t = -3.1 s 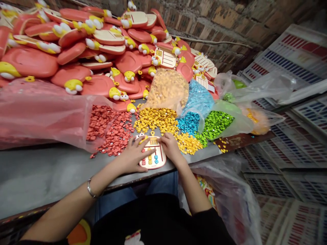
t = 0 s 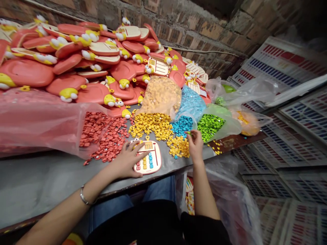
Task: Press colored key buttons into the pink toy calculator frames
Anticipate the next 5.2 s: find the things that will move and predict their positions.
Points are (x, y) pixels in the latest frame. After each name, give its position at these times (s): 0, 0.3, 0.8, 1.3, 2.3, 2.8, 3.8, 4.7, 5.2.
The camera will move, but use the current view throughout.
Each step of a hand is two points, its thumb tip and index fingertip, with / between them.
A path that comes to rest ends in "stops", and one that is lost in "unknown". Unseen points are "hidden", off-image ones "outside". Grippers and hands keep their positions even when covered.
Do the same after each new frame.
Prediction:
green key button: (188, 133) (155, 143) (156, 152) (157, 162) stops
right hand: (188, 135)/(187, 130) (156, 142)/(152, 144) (155, 148)/(151, 151) (154, 143)/(150, 144) (181, 136)/(180, 137) (153, 145)/(150, 144) (174, 137)/(172, 136) (158, 137)/(156, 139) (161, 143)/(158, 145)

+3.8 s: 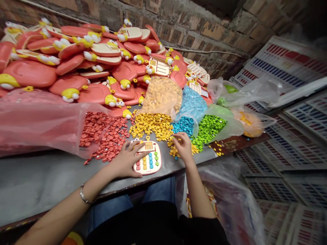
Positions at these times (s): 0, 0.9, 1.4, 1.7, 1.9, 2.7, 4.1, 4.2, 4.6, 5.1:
left hand: (141, 176)/(150, 152) (141, 176)/(150, 152) (141, 175)/(150, 152) (142, 175)/(150, 151) (142, 176)/(150, 152) (142, 177)/(150, 152) (137, 157)/(137, 150) (137, 157)/(136, 151) (136, 155)/(134, 151) (134, 153)/(132, 147)
right hand: (175, 138)/(172, 137) (158, 138)/(156, 140) (161, 144)/(158, 146) (159, 144)/(158, 146) (158, 144)/(156, 145) (154, 143)/(153, 143) unknown

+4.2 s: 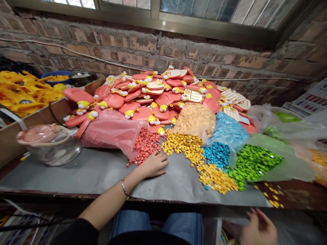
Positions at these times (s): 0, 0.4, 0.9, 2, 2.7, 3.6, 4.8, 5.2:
pink toy calculator frame: (155, 129) (155, 129) (158, 125) (177, 177) (178, 175) (177, 175) (177, 179) (177, 178)
red key button: hidden hidden hidden hidden (176, 143) hidden (170, 180) (170, 180)
left hand: (166, 172)/(166, 166) (166, 170)/(164, 165) (164, 167)/(163, 161) (169, 169)/(167, 165) (172, 188)/(174, 159) (172, 190)/(174, 160) (170, 196)/(175, 164) (171, 193)/(175, 163)

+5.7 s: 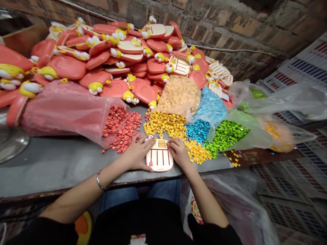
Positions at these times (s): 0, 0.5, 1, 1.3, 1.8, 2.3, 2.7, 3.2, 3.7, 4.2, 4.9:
red key button: (157, 144) (152, 152) (151, 158) stops
red key button: hidden hidden hidden hidden (167, 132) (158, 143) (151, 152) stops
right hand: (168, 146)/(166, 148) (154, 150)/(152, 152) (142, 131)/(139, 132) (139, 127)/(137, 130) (168, 132)/(164, 132) (169, 144)/(167, 146) (152, 152)/(151, 155) (139, 129)/(137, 131) (168, 140)/(167, 143) (160, 148)/(159, 150) (157, 150)/(155, 149)

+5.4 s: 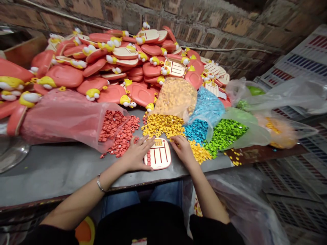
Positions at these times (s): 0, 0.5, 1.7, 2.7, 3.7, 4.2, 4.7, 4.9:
yellow key button: hidden (163, 142) (155, 163) stops
left hand: (153, 170)/(156, 142) (153, 170)/(155, 141) (153, 170)/(157, 142) (153, 170)/(156, 143) (153, 170)/(157, 148) (153, 171)/(155, 154) stops
right hand: (171, 142)/(168, 141) (165, 144)/(163, 149) (166, 142)/(163, 143) (171, 140)/(169, 140) (156, 152)/(153, 152) (169, 137)/(167, 138) (165, 141)/(162, 142) (165, 140)/(162, 141)

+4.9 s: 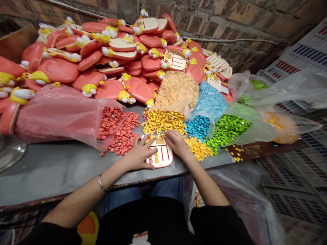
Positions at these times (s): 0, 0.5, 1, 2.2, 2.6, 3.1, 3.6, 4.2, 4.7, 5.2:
blue key button: hidden hidden hidden (165, 138) (164, 146) (161, 159) stops
blue key button: hidden hidden hidden hidden hidden (188, 160) (171, 141) (165, 148) (161, 155) (161, 155)
left hand: (155, 169)/(157, 152) (156, 168)/(158, 148) (154, 168)/(159, 141) (154, 169)/(158, 148) (154, 169)/(159, 147) (154, 169)/(159, 148) (156, 170)/(160, 146) (155, 168)/(163, 142) stops
right hand: (167, 138)/(163, 138) (166, 143)/(165, 148) (157, 150)/(154, 150) (166, 138)/(164, 139) (164, 147)/(160, 149) (189, 160)/(186, 158) (171, 142)/(168, 142) (162, 148)/(160, 145) (190, 129)/(188, 127) (192, 132)/(188, 131)

